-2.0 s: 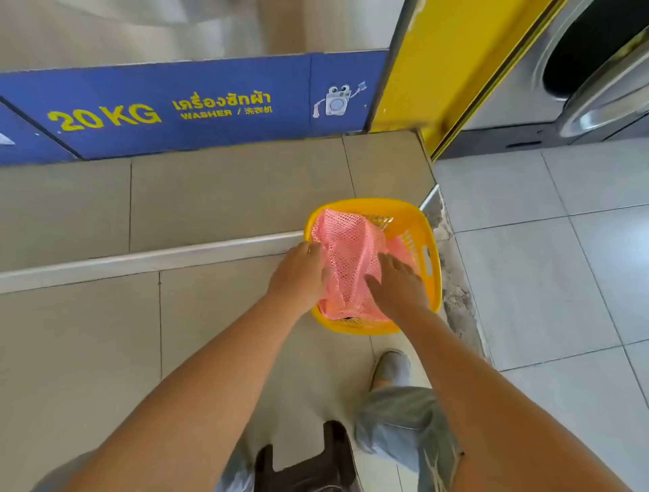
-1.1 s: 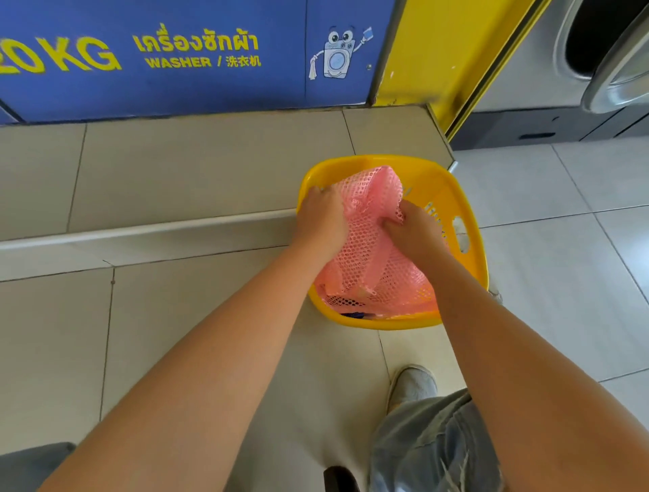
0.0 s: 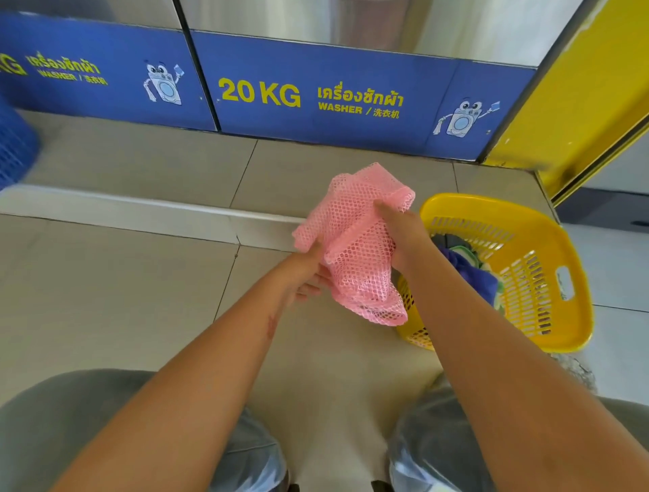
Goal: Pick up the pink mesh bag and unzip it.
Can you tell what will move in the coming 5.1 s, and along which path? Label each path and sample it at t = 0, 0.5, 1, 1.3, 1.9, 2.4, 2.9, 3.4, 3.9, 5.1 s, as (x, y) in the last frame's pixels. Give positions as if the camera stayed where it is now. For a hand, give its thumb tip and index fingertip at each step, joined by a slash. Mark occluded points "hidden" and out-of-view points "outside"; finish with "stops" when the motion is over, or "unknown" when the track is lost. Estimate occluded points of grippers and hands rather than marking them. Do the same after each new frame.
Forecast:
pink mesh bag: (357, 241) (337, 262) (316, 287) (315, 287) (310, 284) (304, 279) (314, 290) (308, 280) (314, 287) (305, 299)
left hand: (325, 237)/(338, 280) (307, 231)/(311, 234) (305, 246)/(310, 243) (307, 249)/(306, 233) (302, 240)/(304, 222) (244, 256)/(252, 240) (308, 242)/(305, 241) (290, 269)/(280, 250) (307, 245)/(306, 242) (316, 249)/(322, 251)
right hand: (371, 206)/(373, 210) (354, 232)/(357, 227) (316, 246)/(314, 253) (317, 254)/(320, 260) (320, 249)/(317, 259) (348, 230)/(348, 238) (338, 236)/(340, 243) (340, 225)/(341, 233) (348, 224)/(348, 229) (319, 240)/(315, 248)

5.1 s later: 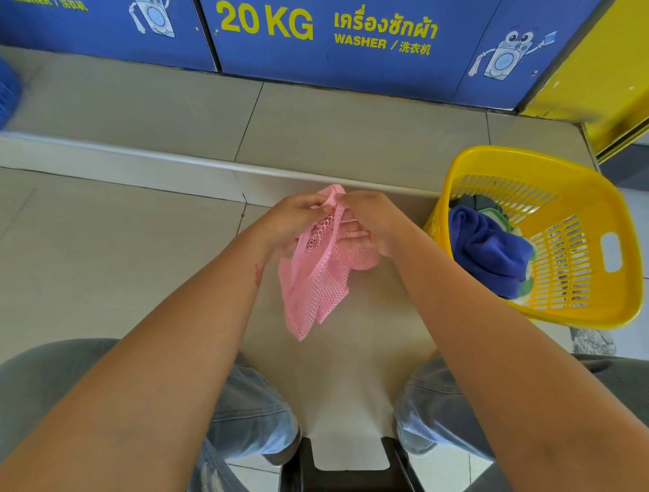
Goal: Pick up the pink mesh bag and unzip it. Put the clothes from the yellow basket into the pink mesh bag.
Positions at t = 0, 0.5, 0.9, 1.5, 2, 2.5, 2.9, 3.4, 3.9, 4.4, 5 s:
pink mesh bag: (319, 264) (323, 259) (322, 245) (310, 214) (342, 234) (358, 235) (357, 237) (346, 234) (345, 190) (317, 216) (315, 216)
royal blue cloth: (490, 252) (490, 252) (490, 252) (490, 252) (490, 252) (472, 240) (472, 237) (425, 166) (359, 232) (352, 246) (347, 274)
left hand: (332, 208)/(339, 210) (302, 258)/(280, 243) (273, 209)/(287, 200) (295, 122)/(295, 127) (344, 162)/(342, 154) (361, 170)/(357, 157) (359, 172)/(354, 162) (348, 152)/(356, 148) (345, 146)/(359, 139) (309, 146)/(315, 144) (308, 161)/(314, 157)
right hand: (336, 198)/(331, 207) (366, 196)/(359, 200) (388, 208)/(376, 209) (408, 211)/(409, 200) (459, 183)/(463, 167) (450, 269)/(483, 215) (498, 235)/(500, 210) (449, 161)/(455, 148) (362, 212)/(392, 215) (362, 258)/(355, 229) (350, 294)/(369, 292)

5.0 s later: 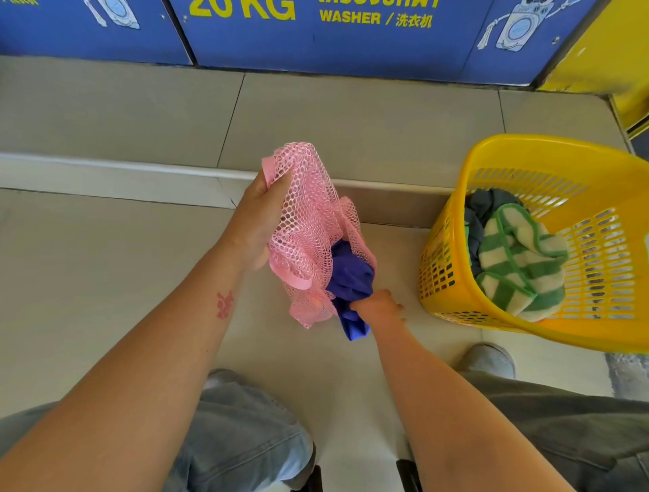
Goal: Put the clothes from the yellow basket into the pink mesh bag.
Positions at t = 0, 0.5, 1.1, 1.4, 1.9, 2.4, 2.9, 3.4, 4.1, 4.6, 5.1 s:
pink mesh bag: (307, 233) (315, 249) (316, 256) (348, 266) (373, 265) (370, 265) (357, 261) (324, 256) (337, 251) (339, 253) (325, 249)
royal blue cloth: (350, 284) (344, 232) (339, 260) (356, 243) stops
green and white striped towel: (521, 262) (521, 262) (521, 262) (521, 262) (518, 254) (537, 225) (642, 145) (426, 229) (410, 253) (448, 209) (398, 269)
left hand: (294, 170)/(302, 165) (317, 187)/(329, 184) (300, 184)/(310, 176) (335, 192)/(342, 183) (377, 186)/(373, 175) (367, 180)/(361, 168) (352, 167)/(353, 157) (317, 153)/(327, 147) (331, 159)/(331, 150) (332, 158)/(334, 151) (316, 160)/(320, 153)
right hand: (354, 309)/(376, 303) (318, 245)/(320, 219) (346, 264)/(352, 226) (433, 202)/(462, 150) (480, 273)/(535, 227) (550, 219)/(562, 196) outside (356, 243)/(361, 209) (472, 227)/(469, 231) (513, 158)/(504, 149) (364, 232)/(352, 216)

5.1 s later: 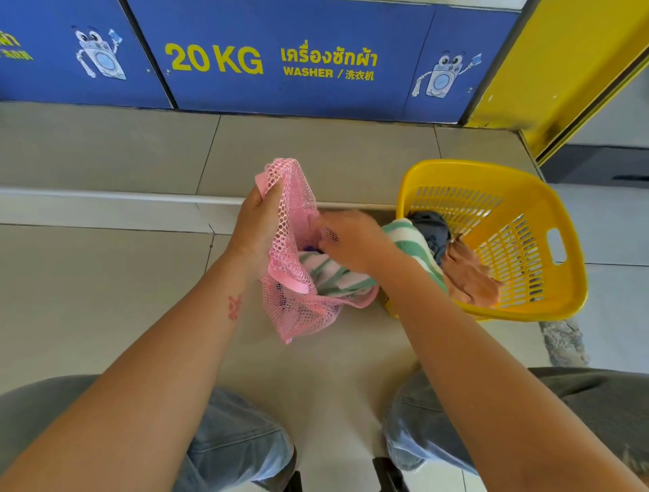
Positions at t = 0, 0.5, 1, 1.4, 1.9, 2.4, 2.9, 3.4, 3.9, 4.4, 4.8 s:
pink mesh bag: (292, 254) (297, 256) (277, 260) (269, 253) (281, 257) (319, 262) (333, 247) (327, 250) (311, 261) (287, 260) (288, 256)
green and white striped towel: (355, 269) (370, 260) (308, 244) (318, 266) (308, 271) (351, 277) stops
dark gray-blue garment: (430, 231) (430, 231) (430, 231) (430, 231) (430, 231) (430, 231) (419, 250) (417, 254) (440, 173) (345, 248) (322, 258)
left hand: (280, 180)/(284, 176) (282, 182)/(281, 177) (264, 181)/(275, 181) (250, 186)/(257, 186) (261, 193)/(268, 190) (300, 187)/(296, 181) (324, 173)/(313, 172) (315, 180)/(310, 179) (289, 188)/(291, 186) (275, 182)/(284, 186) (271, 186)/(276, 187)
right hand: (324, 239)/(314, 227) (386, 257)/(415, 242) (289, 220)/(301, 206) (281, 283)/(270, 261) (294, 288)/(293, 259) (401, 211)/(420, 175) (397, 253)/(419, 208) (416, 240)/(416, 222) (465, 130)/(463, 138) (318, 221)/(320, 210) (298, 289)/(290, 264)

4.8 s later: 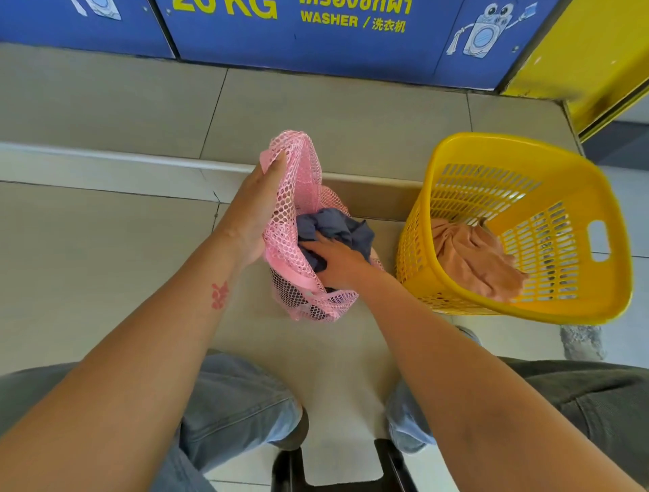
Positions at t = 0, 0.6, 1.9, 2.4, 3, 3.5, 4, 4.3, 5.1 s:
pink mesh bag: (299, 233) (287, 231) (328, 242) (350, 238) (352, 235) (338, 232) (308, 225) (318, 229) (319, 228)
dark gray-blue garment: (335, 235) (317, 253) (335, 256) stops
peach garment: (477, 260) (477, 260) (477, 260) (456, 258) (457, 260) (542, 173) (397, 240) (405, 247) (387, 244)
left hand: (284, 154)/(289, 154) (270, 157)/(277, 156) (312, 151)/(310, 151) (344, 153)/(339, 157) (346, 148)/(339, 152) (316, 140)/(313, 145) (293, 130)/(306, 143) (309, 135)/(307, 148) (306, 132)/(303, 142)
right hand: (308, 268)/(299, 240) (323, 233)/(326, 234) (393, 183)/(424, 140) (445, 262)/(484, 219) (474, 234)/(479, 226) (606, 29)/(613, 52) (339, 215)/(322, 192) (396, 252)/(408, 167) (419, 243)/(410, 220)

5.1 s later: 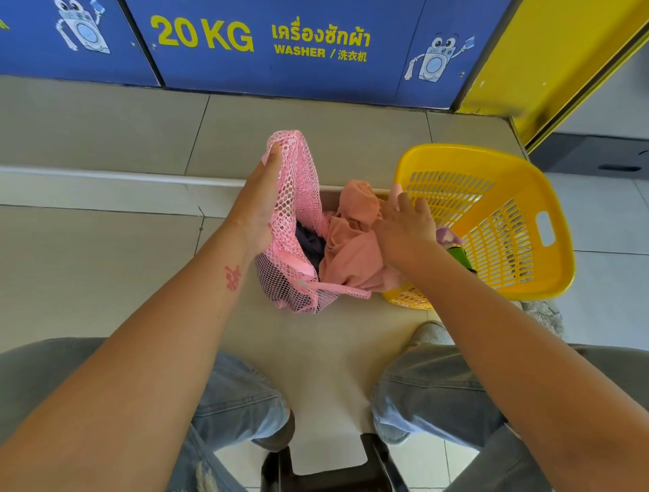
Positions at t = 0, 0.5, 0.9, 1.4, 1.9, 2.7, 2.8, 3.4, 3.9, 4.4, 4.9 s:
pink mesh bag: (294, 228) (293, 230) (266, 232) (261, 230) (263, 230) (262, 224) (262, 224) (258, 225) (270, 223) (275, 223) (308, 243)
peach garment: (357, 241) (354, 199) (323, 224) (303, 234) (302, 234) (280, 235) (288, 238) (281, 243) (277, 238) (286, 245) (308, 260)
left hand: (278, 143)/(277, 154) (268, 142)/(271, 158) (261, 155)/(272, 165) (231, 152)/(238, 159) (238, 154)/(243, 161) (224, 150)/(237, 158) (228, 151)/(239, 158) (233, 150)/(245, 161) (227, 153)/(249, 162) (235, 146)/(254, 163) (276, 152)/(273, 162)
right hand: (384, 239)/(377, 220) (356, 155)/(347, 132) (263, 235)/(261, 236) (319, 200)/(351, 186) (330, 196)/(344, 194) (289, 199)/(302, 183) (293, 208)/(334, 185) (298, 230)/(299, 206) (263, 268)/(257, 234) (277, 262)/(280, 210) (392, 198)/(413, 171)

